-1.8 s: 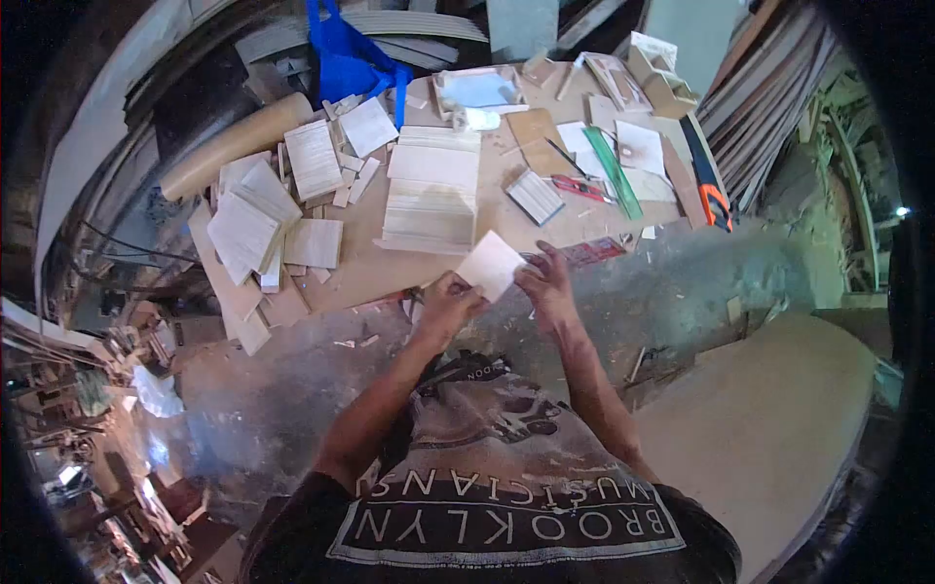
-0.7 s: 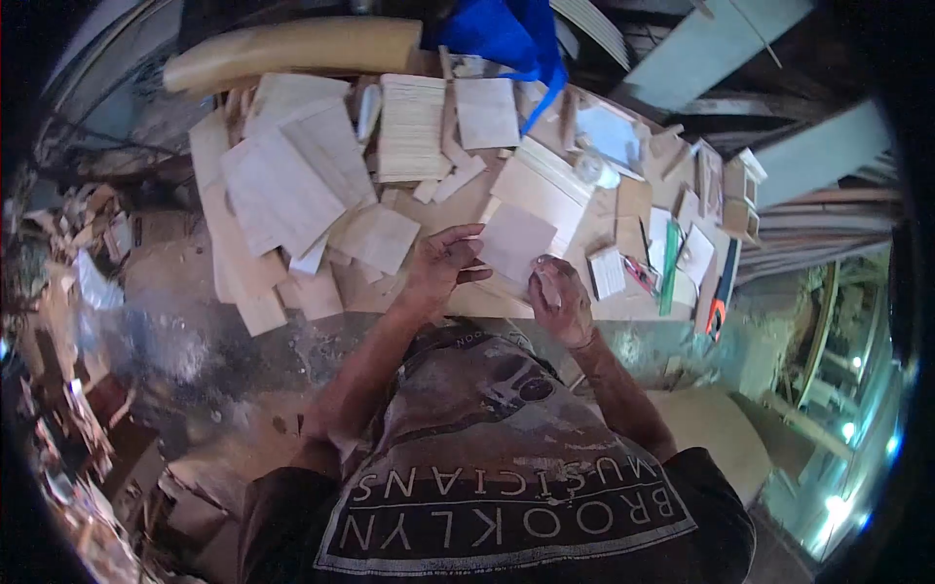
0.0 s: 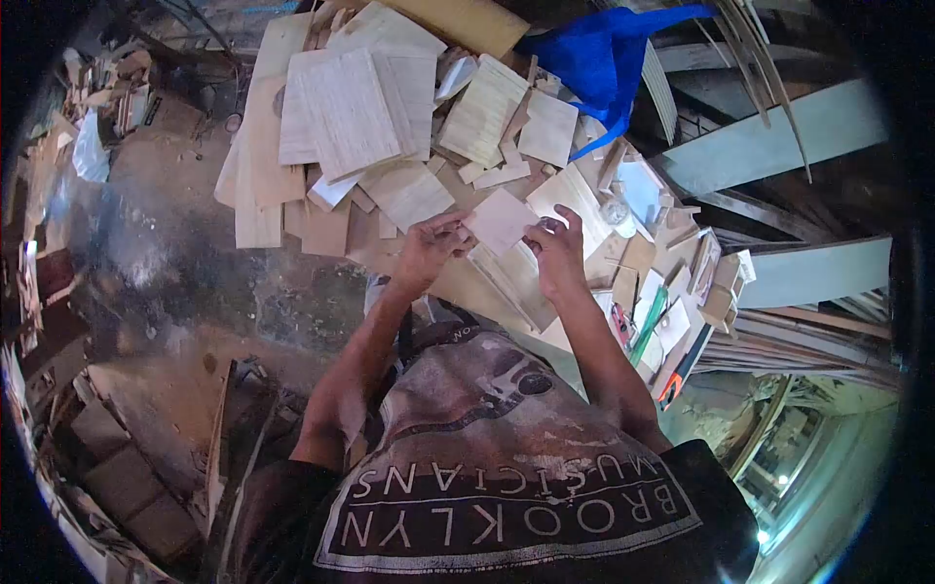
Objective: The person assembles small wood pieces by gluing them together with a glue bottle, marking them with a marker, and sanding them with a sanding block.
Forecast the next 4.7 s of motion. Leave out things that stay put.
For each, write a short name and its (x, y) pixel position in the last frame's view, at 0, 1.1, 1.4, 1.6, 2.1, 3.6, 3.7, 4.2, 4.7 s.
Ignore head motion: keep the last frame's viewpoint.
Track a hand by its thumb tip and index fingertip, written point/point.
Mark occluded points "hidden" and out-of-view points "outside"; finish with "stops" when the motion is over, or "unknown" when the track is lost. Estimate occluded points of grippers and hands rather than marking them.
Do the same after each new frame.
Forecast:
small square wood panel: (500, 220) (485, 228) (485, 234) (488, 236) (490, 236) (471, 240) (474, 228) (502, 221) (515, 245)
left hand: (466, 232)/(469, 216) (455, 249)/(463, 234) (464, 265)/(468, 243) (470, 270)/(471, 247) (473, 270)/(472, 247) (464, 231)/(468, 232) (470, 221)/(475, 221) (489, 209)/(517, 208) (501, 227)/(514, 220)
right hand: (527, 229)/(553, 206) (493, 223)/(522, 195) (497, 233)/(521, 198) (498, 234)/(522, 199) (497, 233)/(521, 195) (483, 221)/(504, 173) (481, 213)/(504, 161) (536, 273)/(572, 224) (537, 316)/(552, 266)

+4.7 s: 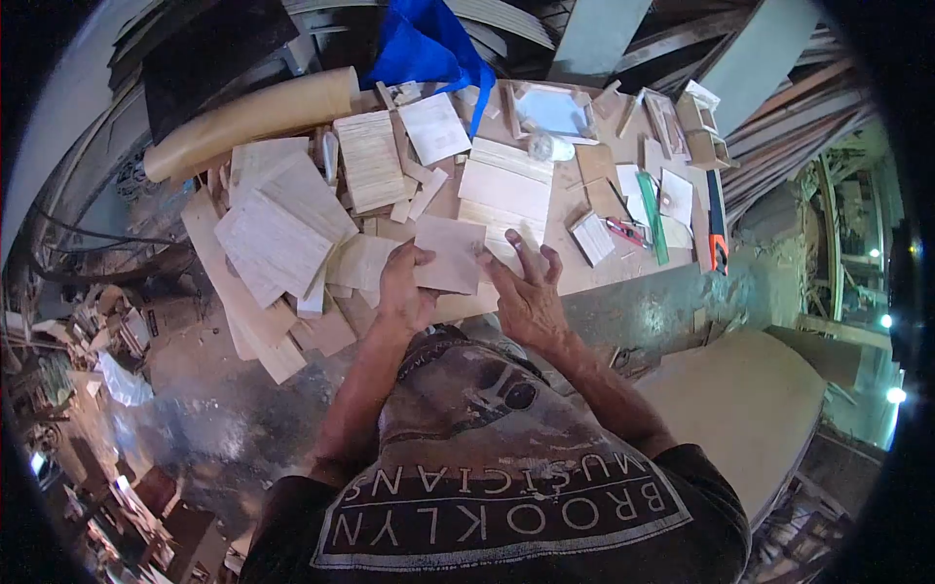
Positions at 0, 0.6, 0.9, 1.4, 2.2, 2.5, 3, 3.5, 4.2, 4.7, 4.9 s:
small square wood panel: (449, 254) (489, 257) (501, 258) (542, 252) (495, 259) (470, 261) (475, 245) (502, 266) (474, 256) (535, 265) (579, 256)
left hand: (423, 251)/(436, 234) (469, 256)/(469, 236) (496, 272)/(491, 258) (534, 260)/(530, 251) (500, 275)/(491, 261) (473, 273)/(465, 256) (473, 261)/(468, 241) (490, 286)/(493, 266) (474, 277)/(471, 261) (536, 272)/(521, 252) (585, 267)/(567, 241)
right hand: (511, 293)/(483, 250) (556, 292)/(550, 247) (578, 315)/(566, 283) (593, 314)/(597, 283) (569, 332)/(570, 289) (536, 343)/(531, 287) (569, 328)/(550, 266) (579, 318)/(550, 256) (550, 305)/(552, 292) (602, 260)/(621, 237) (585, 249)/(595, 221)

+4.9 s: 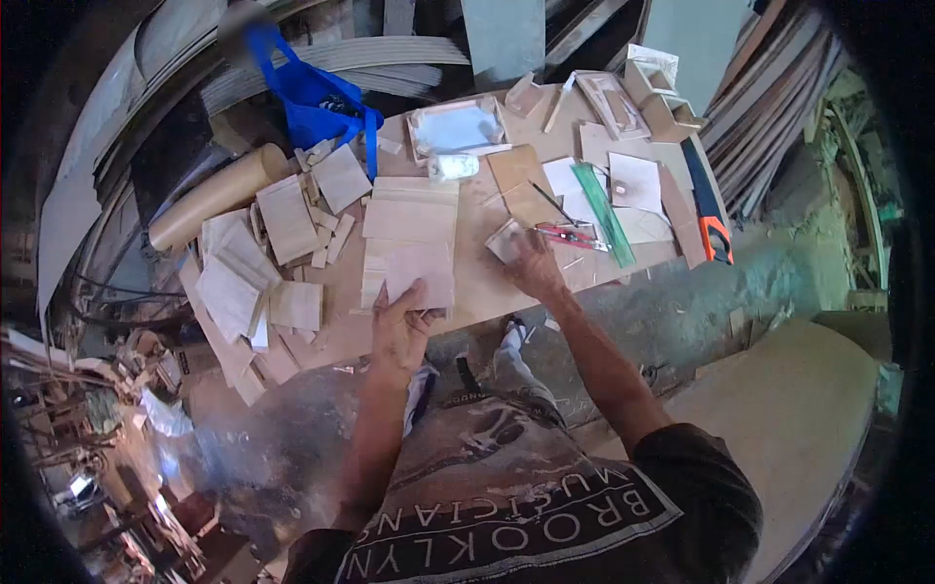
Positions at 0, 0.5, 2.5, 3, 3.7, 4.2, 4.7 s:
small square wood panel: (418, 276) (552, 252) (568, 305) (553, 294) (544, 347) (539, 351) (525, 335)
sanding block: (508, 241) (583, 271) (644, 304) (581, 334) (585, 347) (574, 335) (574, 343)
left hand: (419, 286)/(408, 262) (556, 257)/(545, 235) (567, 312)/(571, 287) (559, 286)/(563, 274) (559, 342)/(563, 334) (548, 343)/(549, 335) (538, 330)/(539, 324)
right hand: (509, 265)/(512, 232) (597, 266)/(592, 243) (641, 307)/(645, 283) (592, 340)/(594, 303) (596, 369)/(587, 328) (595, 365)/(585, 327) (590, 374)/(583, 332)

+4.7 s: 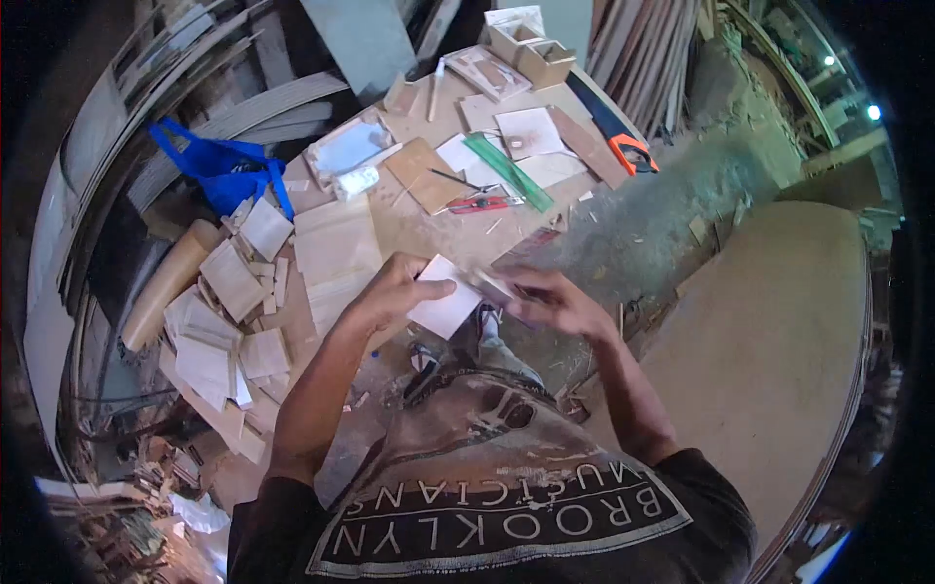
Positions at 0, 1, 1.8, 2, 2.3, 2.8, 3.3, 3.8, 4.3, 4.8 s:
small square wood panel: (444, 296) (434, 284) (432, 288) (415, 287) (410, 270) (392, 230) (405, 258) (391, 261) (396, 254) (384, 230)
sanding block: (494, 288) (530, 268) (477, 237) (471, 270) (474, 230) (462, 243) (445, 209) (460, 256) (428, 223) (426, 230)
left hand: (453, 287)/(455, 283) (437, 276)/(440, 274) (431, 285)/(431, 281) (413, 275)/(413, 271) (408, 267)/(405, 251) (377, 227)/(372, 224) (406, 255)/(401, 244) (387, 254)/(384, 243) (388, 252)/(384, 240) (383, 241)/(382, 237)
right hand: (513, 307)/(495, 273) (534, 308)/(524, 273) (487, 265)/(470, 226) (485, 283)/(460, 259) (472, 228)/(460, 199) (487, 223)/(446, 229) (454, 198)/(437, 186) (460, 261)/(449, 234) (436, 244)/(432, 215) (434, 236)/(435, 212)

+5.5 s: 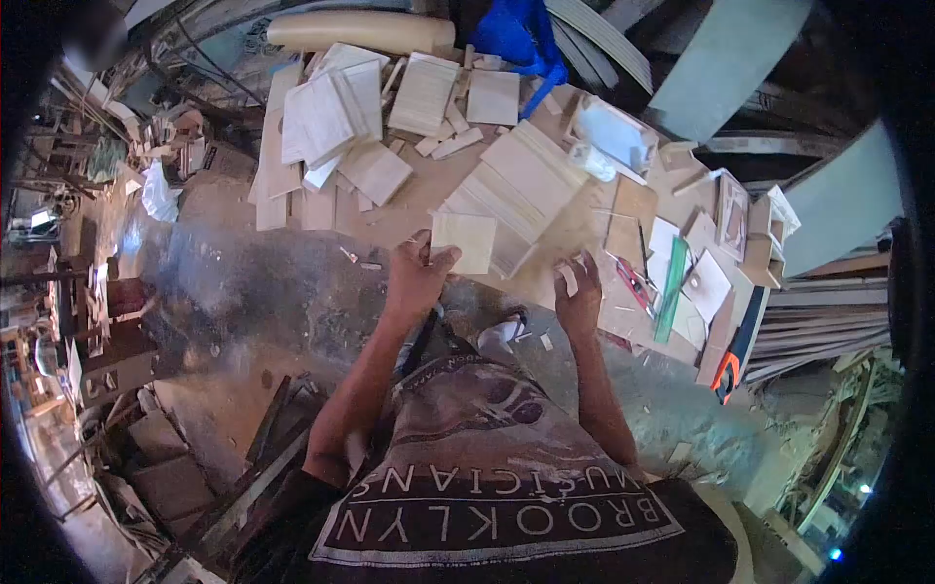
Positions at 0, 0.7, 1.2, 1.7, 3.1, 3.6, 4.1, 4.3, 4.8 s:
small square wood panel: (463, 244) (410, 186) (419, 173) (440, 187) (445, 196) (446, 188) (448, 200) stops
left hand: (457, 254)/(455, 239) (401, 189)/(405, 171) (410, 169)/(408, 164) (400, 190)/(400, 181) (437, 218)/(429, 215) (440, 220)/(431, 206) (444, 219)/(446, 200) (436, 224)/(441, 205) (426, 217)/(432, 210)
right hand: (559, 276)/(569, 257) (542, 224)/(548, 212) (433, 161)/(430, 154) (457, 175)/(445, 168) (465, 183)/(447, 182) (470, 167)/(461, 155) (467, 219)/(477, 213) (467, 219)/(475, 212) (462, 226)/(477, 215)

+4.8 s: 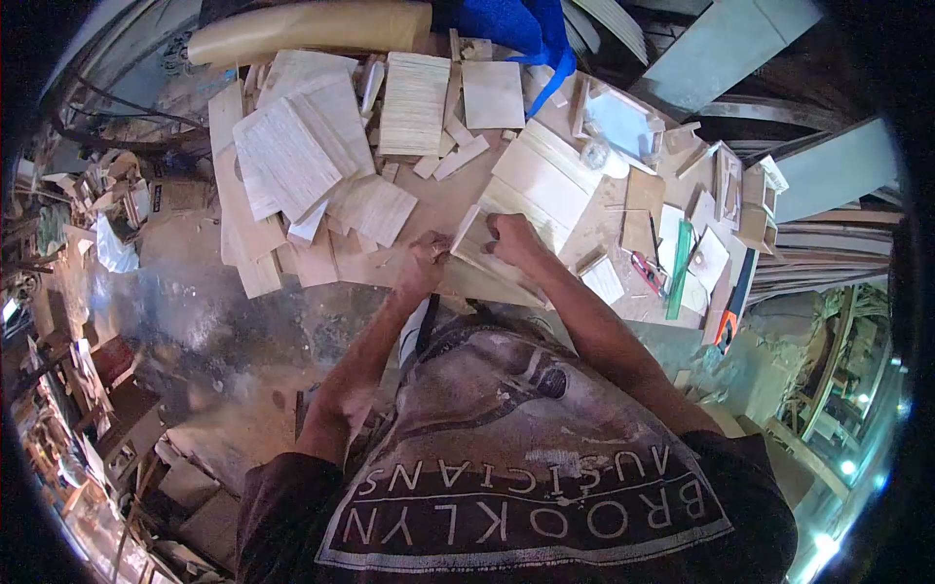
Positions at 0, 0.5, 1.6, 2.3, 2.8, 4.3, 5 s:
left hand: (445, 253)/(451, 245) (443, 260)/(451, 242) (431, 244)/(441, 233) (453, 265)/(453, 248) (527, 300)/(544, 282) (461, 261)/(458, 253) (456, 253)/(457, 245)
right hand: (482, 251)/(496, 236) (484, 253)/(499, 236) (592, 269)/(586, 261) (542, 307)/(549, 288) (545, 305)/(542, 303) (543, 300)/(546, 291) (543, 299)/(550, 288)

